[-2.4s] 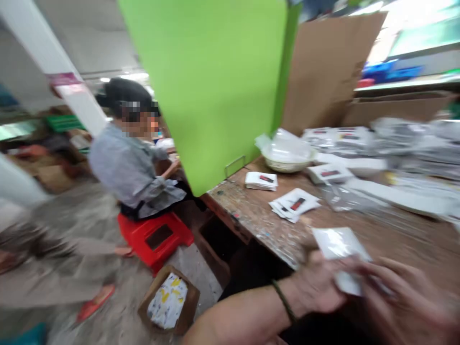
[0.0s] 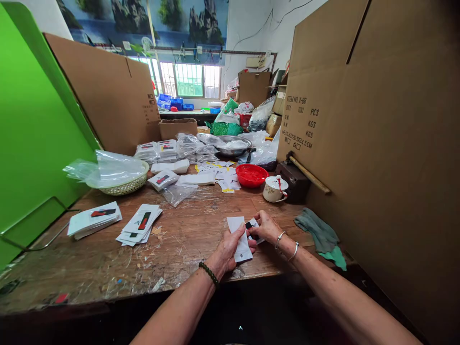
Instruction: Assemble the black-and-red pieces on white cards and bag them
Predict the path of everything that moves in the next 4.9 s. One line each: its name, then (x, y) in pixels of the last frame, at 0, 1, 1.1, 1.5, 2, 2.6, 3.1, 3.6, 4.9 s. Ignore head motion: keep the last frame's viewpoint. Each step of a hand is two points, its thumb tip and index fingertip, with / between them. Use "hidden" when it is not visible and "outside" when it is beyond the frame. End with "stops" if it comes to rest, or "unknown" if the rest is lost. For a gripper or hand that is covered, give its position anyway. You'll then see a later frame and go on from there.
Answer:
white pouch with clear front: (239, 239) (168, 247) (166, 248) (162, 251) (167, 240) (163, 259) (150, 254) (160, 260) (169, 270)
white card with black-and-red piece: (254, 230) (179, 276) (178, 276) (173, 272) (173, 262) (178, 276) (165, 275) (168, 269) (173, 272)
left hand: (246, 223)/(249, 231) (164, 230)/(170, 230) (163, 230)/(169, 230) (159, 236)/(167, 232) (157, 237)/(176, 228) (155, 251)/(175, 239) (153, 260)/(173, 247) (173, 263)/(183, 260) (190, 276)/(191, 269)
right hand: (250, 230)/(253, 220) (177, 269)/(185, 260) (177, 269)/(186, 257) (173, 267)/(182, 254) (172, 259)/(183, 249) (176, 270)/(178, 257) (159, 269)/(177, 251) (170, 260)/(184, 248) (181, 264)/(192, 262)

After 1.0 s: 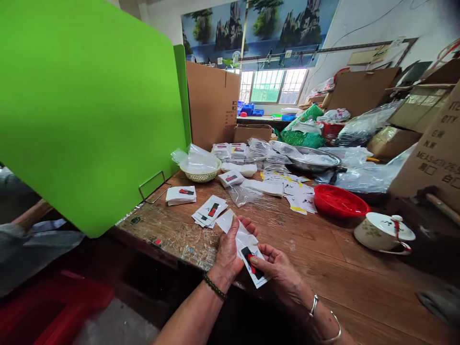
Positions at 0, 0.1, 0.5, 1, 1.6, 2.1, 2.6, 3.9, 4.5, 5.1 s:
white pouch with clear front: (237, 234) (237, 234) (233, 235) (237, 227) (233, 242) (227, 233) (231, 242) (240, 255) (257, 265) (250, 261)
white card with black-and-red piece: (255, 265) (254, 266) (249, 259) (249, 250) (247, 264) (242, 257) (243, 253) (253, 259) (259, 269) (254, 263)
left hand: (237, 217)/(241, 219) (237, 217)/(240, 219) (234, 221)/(238, 220) (230, 221)/(246, 221) (232, 232)/(244, 230) (235, 240)/(246, 236) (247, 250)/(250, 252) (263, 272)/(258, 265) (254, 266)/(246, 257) (246, 256)/(238, 256)
right hand: (250, 258)/(251, 253) (250, 258)/(253, 251) (245, 254)/(249, 247) (244, 247)/(250, 242) (243, 258)/(241, 247) (235, 249)/(245, 241) (242, 246)/(250, 241) (255, 256)/(261, 259) (258, 260)/(264, 260) (264, 242)/(259, 247)

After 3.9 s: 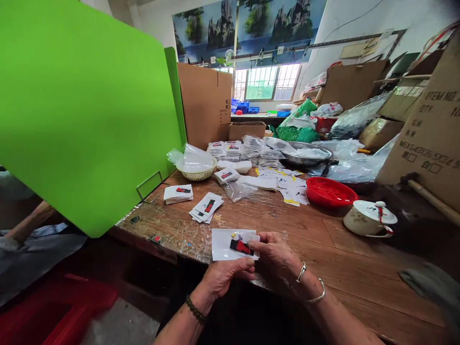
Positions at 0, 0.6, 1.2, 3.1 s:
white pouch with clear front: (233, 244) (248, 253) (243, 250) (210, 205)
white card with black-and-red piece: (242, 246) (249, 255) (245, 250) (211, 207)
left hand: (253, 258)/(250, 253) (245, 253)/(239, 247) (238, 246)/(232, 247) (208, 209)/(206, 205)
right hand: (246, 244)/(252, 247) (249, 249)/(256, 249) (254, 231)/(251, 237) (215, 212)/(213, 202)

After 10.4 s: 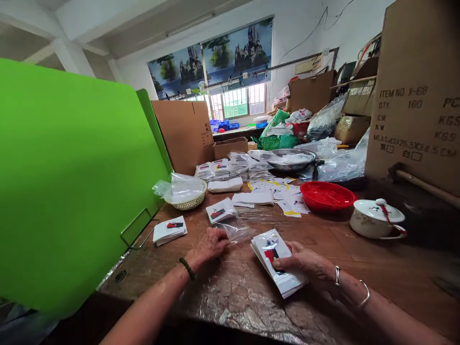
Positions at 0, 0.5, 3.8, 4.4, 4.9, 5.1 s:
loose stack of packaged cards: (279, 262) (273, 266) (310, 247) stops
neat stack of packaged cards: (170, 230) (170, 230) (182, 239) (217, 279) (260, 289) (280, 283)
left hand: (225, 244)/(225, 250) (227, 248)/(234, 250) (187, 249)/(180, 240) (224, 275)/(218, 259) (264, 284)/(255, 268) (245, 260)/(245, 255)
right hand: (274, 268)/(271, 257) (263, 270)/(266, 261) (235, 309)/(232, 300) (214, 271)/(213, 265) (254, 290)/(254, 277) (267, 281)/(269, 279)

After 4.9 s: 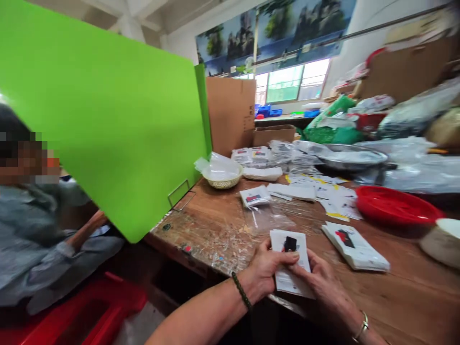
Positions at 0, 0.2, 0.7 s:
neat stack of packaged cards: (291, 261) (314, 262) (302, 248)
left hand: (300, 256)/(288, 243) (279, 235)/(279, 231) (265, 220)/(269, 218)
right hand: (288, 258)/(285, 250) (302, 255)/(301, 256) (293, 242)/(292, 243)

